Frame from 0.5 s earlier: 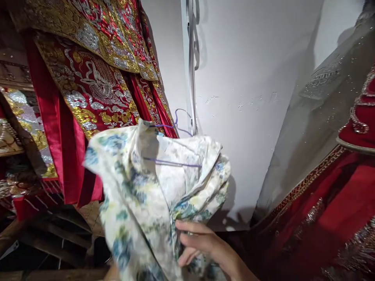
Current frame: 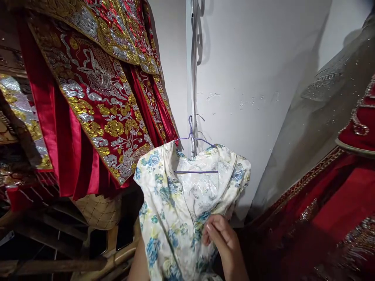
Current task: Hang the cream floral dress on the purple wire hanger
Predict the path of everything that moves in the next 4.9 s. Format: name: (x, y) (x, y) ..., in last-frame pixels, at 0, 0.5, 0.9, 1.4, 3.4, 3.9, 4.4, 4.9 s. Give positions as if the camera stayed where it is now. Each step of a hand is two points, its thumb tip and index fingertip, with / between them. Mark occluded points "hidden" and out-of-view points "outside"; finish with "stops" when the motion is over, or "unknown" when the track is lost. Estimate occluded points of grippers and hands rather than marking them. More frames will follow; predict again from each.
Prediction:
cream floral dress: (182, 215) (179, 214) (181, 222) (188, 214) (183, 210) (197, 216) (199, 231) (199, 245)
right hand: (208, 225)/(204, 232) (189, 225)/(192, 227) (208, 219)/(207, 226) (211, 230)/(208, 234) (187, 180)/(182, 184) (196, 203)/(194, 210) (214, 206)/(203, 202) (196, 234)/(197, 227)

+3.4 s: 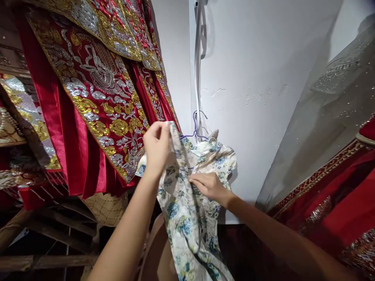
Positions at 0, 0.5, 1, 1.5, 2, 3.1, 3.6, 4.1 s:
cream floral dress: (190, 207) (205, 212) (207, 228) (207, 241) (205, 218) (198, 216) (208, 204) (206, 203)
purple wire hanger: (196, 139) (196, 139) (196, 139) (196, 139) (196, 139) (205, 150) (201, 138) (197, 137)
right hand: (193, 177)/(188, 181) (203, 200)/(201, 207) (221, 202)/(210, 199) (204, 231)/(204, 223) (204, 155)/(201, 149) (213, 175)/(211, 174) unknown

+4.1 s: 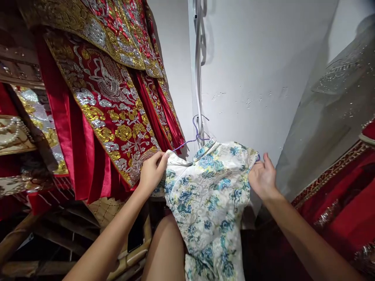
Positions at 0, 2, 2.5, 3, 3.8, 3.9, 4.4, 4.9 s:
cream floral dress: (210, 207) (153, 261) (203, 213) (205, 217) (193, 215) (194, 215) (194, 220) (211, 217)
purple wire hanger: (199, 140) (155, 187) (210, 144) (201, 153) stops
left hand: (168, 155)/(169, 160) (174, 148)/(188, 164) unknown
right hand: (259, 149)/(239, 146) (230, 195)/(221, 178) (263, 166)/(257, 166) unknown

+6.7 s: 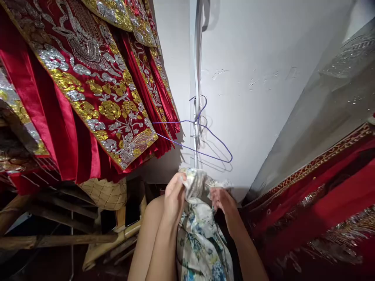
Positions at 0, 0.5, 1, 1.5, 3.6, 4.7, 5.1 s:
cream floral dress: (200, 226) (207, 222) (200, 203) (192, 200) (208, 189) hidden (182, 201)
purple wire hanger: (196, 134) (196, 134) (196, 134) (196, 134) (202, 123) hidden hidden
left hand: (186, 179)/(188, 183) (205, 198)/(202, 200) (165, 190)/(157, 195) (162, 172)/(158, 173) (182, 129)/(181, 129) unknown
right hand: (218, 191)/(209, 197) (209, 180)/(208, 180) (213, 153)/(211, 151) (211, 155)/(207, 154) unknown

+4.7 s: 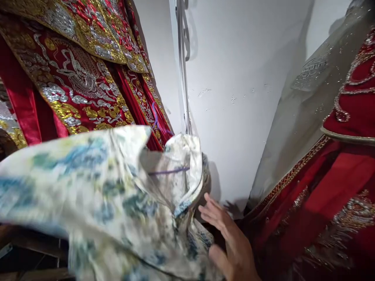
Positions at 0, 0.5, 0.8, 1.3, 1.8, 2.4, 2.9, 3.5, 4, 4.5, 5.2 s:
cream floral dress: hidden (176, 214) (173, 220) (182, 211) (183, 215) (193, 207) (190, 207) (198, 213) (195, 221) (201, 220) (199, 256)
right hand: (207, 240)/(205, 204) (204, 224)/(197, 222) (198, 219)/(200, 216) (199, 215)/(198, 218) (203, 218)/(206, 232) (190, 216)/(196, 230) (194, 214)/(202, 228) (192, 153)/(191, 156) (192, 168)/(196, 172) (203, 196)/(208, 205) (202, 211)/(196, 212)

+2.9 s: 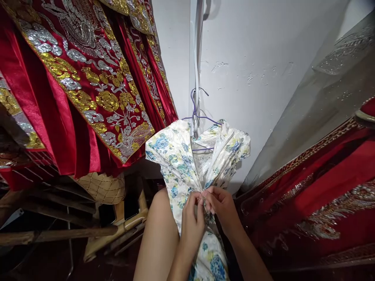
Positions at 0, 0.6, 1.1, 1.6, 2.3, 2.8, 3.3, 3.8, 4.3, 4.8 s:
cream floral dress: (196, 186) (205, 191) (202, 198) (205, 198) (208, 226) (201, 198) (192, 196) (202, 189) (204, 185) (204, 182)
purple wire hanger: (198, 129) (198, 129) (198, 129) (198, 129) (198, 129) (198, 129) (203, 130) (205, 125) (201, 120) (199, 117)
left hand: (201, 199)/(205, 202) (199, 185)/(201, 186) (169, 120)/(171, 124) (167, 164)/(165, 166) (210, 179)/(211, 169) (166, 189)/(169, 191) (157, 151)/(162, 147) (164, 137)/(172, 133) (159, 125)/(161, 121) (162, 130)/(167, 130)
right hand: (201, 192)/(208, 204) (205, 133)/(203, 136) (200, 150)/(204, 154) (209, 177)/(213, 185) (211, 189)/(202, 190) (208, 138)/(206, 137) (215, 152)/(217, 155) (244, 141)/(249, 128) unknown

